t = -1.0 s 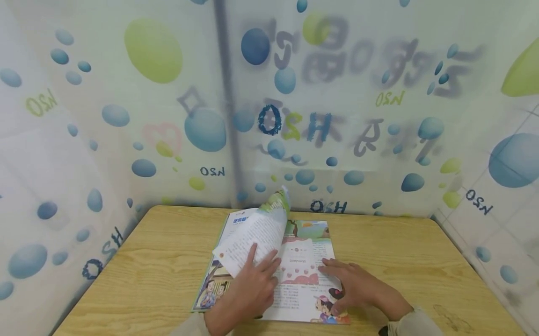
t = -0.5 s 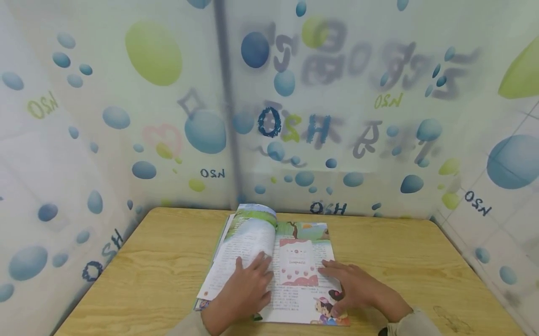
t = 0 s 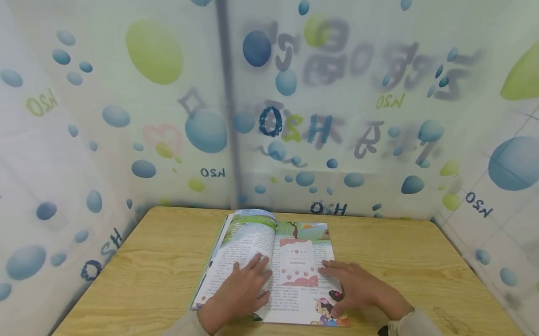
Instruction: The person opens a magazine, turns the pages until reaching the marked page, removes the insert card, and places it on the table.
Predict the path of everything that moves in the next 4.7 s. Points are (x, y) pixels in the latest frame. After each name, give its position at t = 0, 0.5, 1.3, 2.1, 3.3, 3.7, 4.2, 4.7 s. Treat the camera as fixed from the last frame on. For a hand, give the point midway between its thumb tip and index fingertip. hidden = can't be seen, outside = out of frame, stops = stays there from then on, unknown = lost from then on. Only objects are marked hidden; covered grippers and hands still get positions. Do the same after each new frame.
pink and white insert card: (299, 263) (299, 263) (299, 263) (300, 263) (307, 259) (327, 258) (358, 265) hidden
right hand: (318, 290) (303, 258) (294, 254) (298, 253) (316, 239) (337, 236) (365, 243) unknown

